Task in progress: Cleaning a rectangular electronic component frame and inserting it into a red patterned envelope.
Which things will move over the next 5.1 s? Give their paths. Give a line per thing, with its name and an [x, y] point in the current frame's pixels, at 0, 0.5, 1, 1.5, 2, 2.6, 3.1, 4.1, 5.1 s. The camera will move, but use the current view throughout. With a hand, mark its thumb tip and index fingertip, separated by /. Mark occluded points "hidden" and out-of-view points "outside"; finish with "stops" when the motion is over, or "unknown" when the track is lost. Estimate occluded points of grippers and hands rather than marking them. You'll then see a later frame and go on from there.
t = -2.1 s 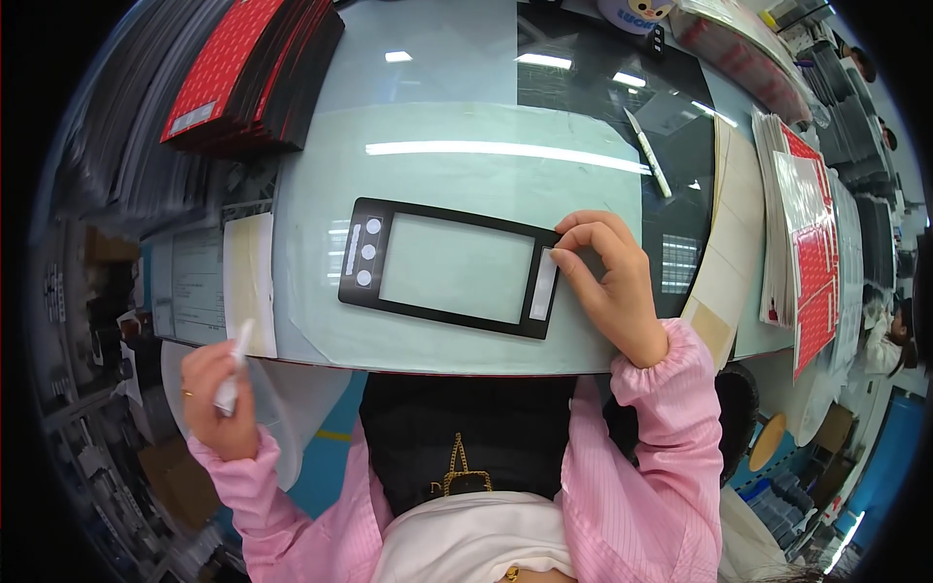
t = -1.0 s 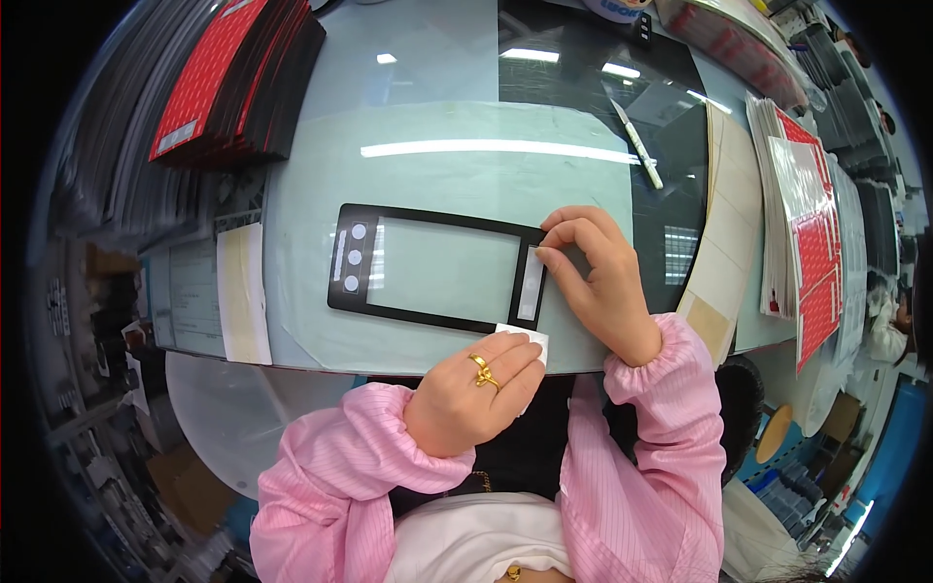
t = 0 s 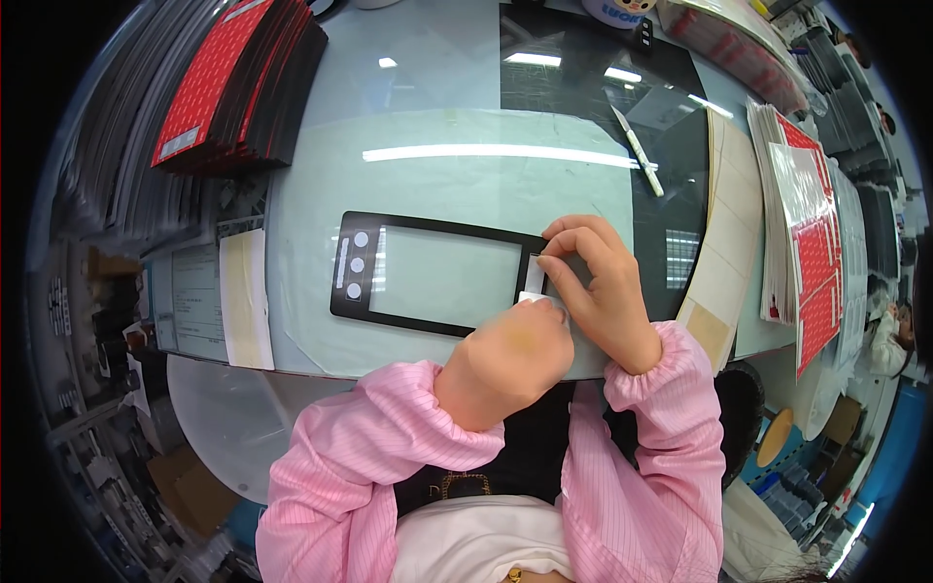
white wiping cloth bundle: [539, 305] [544, 260] [542, 376] [544, 353] [543, 332] [530, 389] [551, 331] [325, 329] [553, 344]
translucent film strip: [535, 280] [532, 286] [529, 292] [528, 294] [531, 296] [527, 302] [534, 286] stops
left hand: [546, 332]/[556, 326] [547, 295]/[559, 288] [534, 398]/[543, 387] [536, 370]/[539, 369] [531, 359]/[546, 345] [514, 407]/[527, 399] [534, 337]/[552, 331] [331, 335]/[329, 313] [537, 350]/[555, 338]
right hand: [550, 260]/[557, 255] [572, 241]/[567, 214] [575, 238]/[564, 228] [572, 243]/[561, 233] [558, 259]/[551, 241] [560, 258]/[550, 244] [575, 253]/[557, 249] [567, 251]/[563, 244] [559, 265]/[555, 255]

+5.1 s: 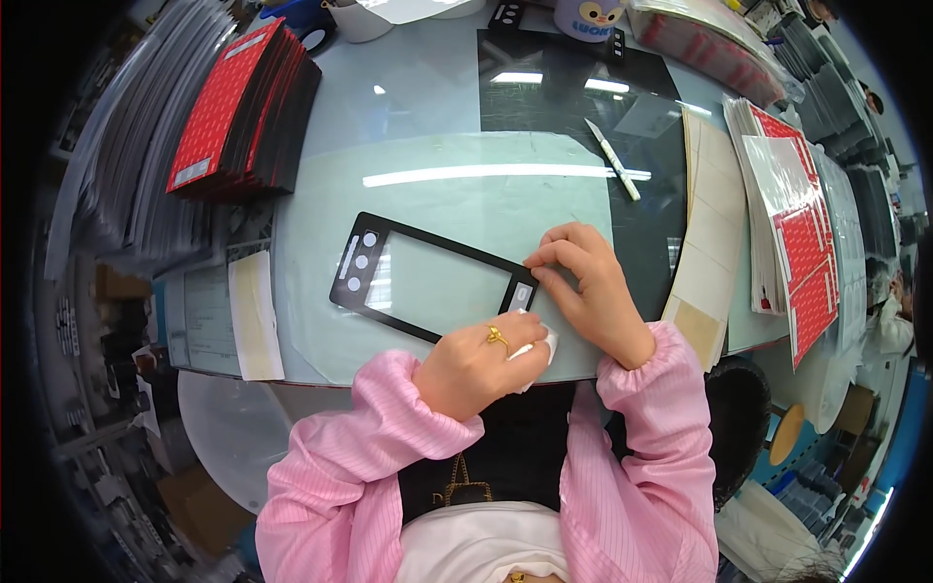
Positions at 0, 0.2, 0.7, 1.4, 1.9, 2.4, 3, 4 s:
black rectangular panel frame: [433, 283] [435, 284] [434, 286] [436, 287] [471, 305] stops
white wiping cloth bundle: [538, 345] [543, 329] [468, 420] [254, 280] stops
translucent film strip: [520, 300] [519, 301] [515, 304] [506, 307] [541, 311] stops
left hand: [526, 353]/[541, 341] [529, 336]/[544, 326] [449, 407]/[461, 398] [397, 330]/[349, 216] [485, 361]/[469, 275] [674, 326]/[678, 310] [678, 327]/[679, 319] [508, 336]/[467, 257]
right hand: [544, 273]/[538, 264] [543, 273]/[539, 263] [543, 267]/[537, 258] [630, 370]/[636, 351] [680, 357]/[691, 333] [702, 361]/[711, 344] [702, 329]/[711, 326] [742, 380]/[750, 378]

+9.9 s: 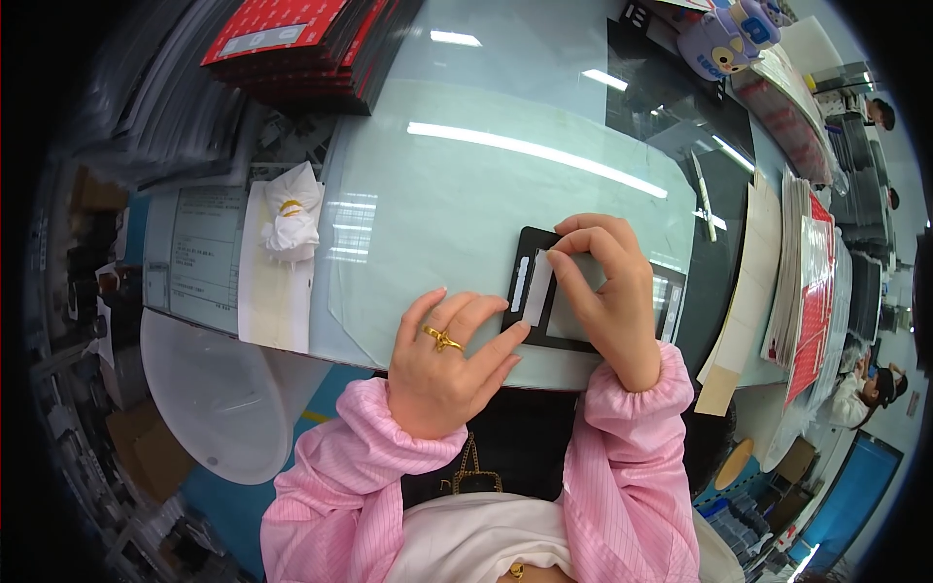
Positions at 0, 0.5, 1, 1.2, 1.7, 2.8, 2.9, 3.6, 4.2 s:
white wiping cloth bundle: [290, 214] [290, 214] [290, 214] [290, 214] [290, 214] [473, 387] [477, 388] [515, 320] hidden
right hand: [561, 256]/[566, 249] [560, 254]/[566, 249] [561, 254]/[567, 249] [561, 253]/[567, 248] [560, 252]/[565, 247] [559, 250]/[567, 246] [558, 250]/[567, 246] [557, 250]/[566, 246] [594, 239]/[599, 197]

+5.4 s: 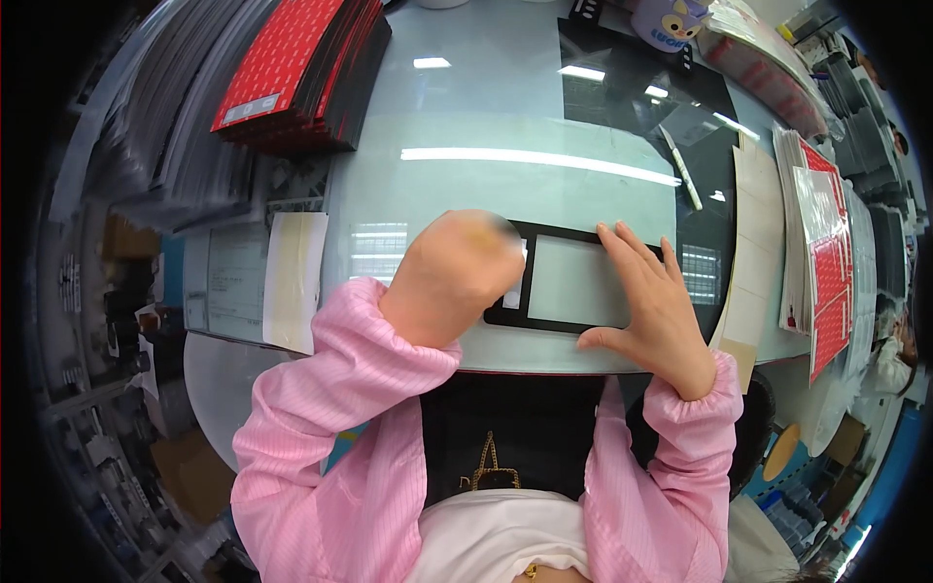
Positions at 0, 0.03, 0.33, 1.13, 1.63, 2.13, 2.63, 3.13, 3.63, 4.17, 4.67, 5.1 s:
black rectangular panel frame: [576, 278] [576, 278] [577, 279] [575, 281] [592, 264] [571, 279] [567, 269] stops
white wiping cloth bundle: [515, 277] [515, 278] [511, 317] [431, 239] [383, 192] [368, 209] stops
translucent film strip: hidden hidden [516, 272] [514, 282] [540, 227] [581, 201] [589, 200] stops
white liner sheet with red stickers: [825, 267] [825, 267] [825, 267] [825, 267] [825, 267] [825, 267] [825, 267] [794, 238] [893, 392] [689, 528] [676, 497] [706, 394]
red patterned adhesive piece: hidden hidden hidden [834, 274] [834, 274] [834, 274] [834, 274] [795, 240] [894, 351] [660, 550] [653, 523] [703, 572]
left hand: [491, 258]/[503, 260] [491, 263]/[501, 265] [483, 331]/[490, 329] [495, 244]/[508, 243] [408, 275]/[400, 209] [538, 373]/[511, 264] [516, 341]/[504, 256] [511, 336]/[494, 256] [636, 418]/[671, 344] [686, 545]/[727, 543] [673, 532]/[690, 538] outside
right hand: [588, 343]/[603, 230] [589, 342]/[604, 229] [588, 342]/[604, 228] [587, 344]/[605, 229] [569, 314]/[630, 234] [611, 313]/[635, 268] [810, 356]/[812, 348] [846, 320]/[837, 329] unknown

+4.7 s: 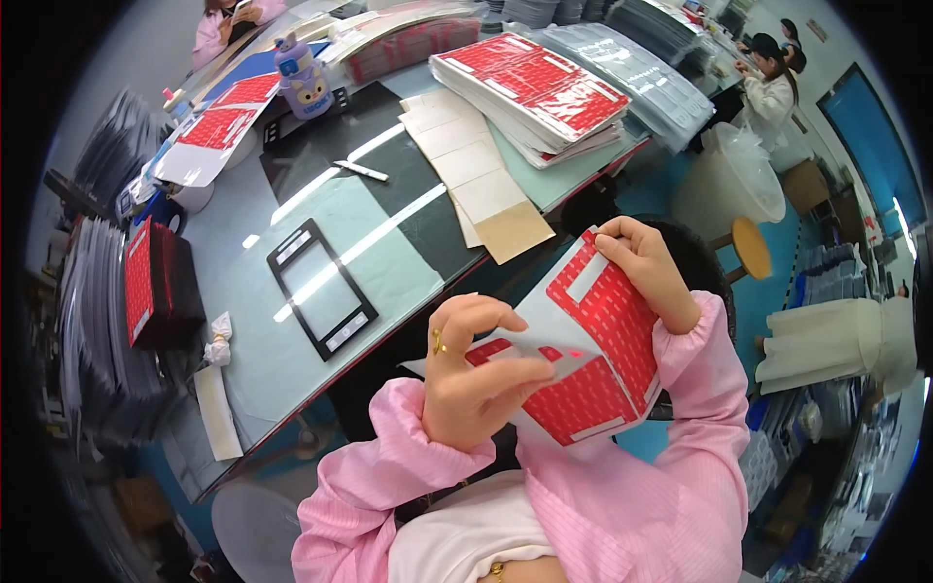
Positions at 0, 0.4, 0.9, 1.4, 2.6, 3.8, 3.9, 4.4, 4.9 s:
white liner sheet with red stickers: [571, 357] [554, 271] [599, 83] hidden [523, 82] stops
red patterned adhesive piece: [561, 394] [540, 377] [177, 437] [178, 435] [236, 294] [324, 234] [327, 236] [349, 265] [356, 274]
left hand: [540, 378]/[544, 367] [496, 452]/[494, 480] [91, 437]/[88, 419] [88, 409]/[94, 397] [180, 309]/[117, 290] [315, 339]/[263, 316] [336, 350]/[259, 322] [337, 363]/[278, 341] [341, 376]/[324, 375]
right hand: [597, 238]/[593, 242] [654, 191]/[648, 195] [680, 64]/[673, 61] unknown

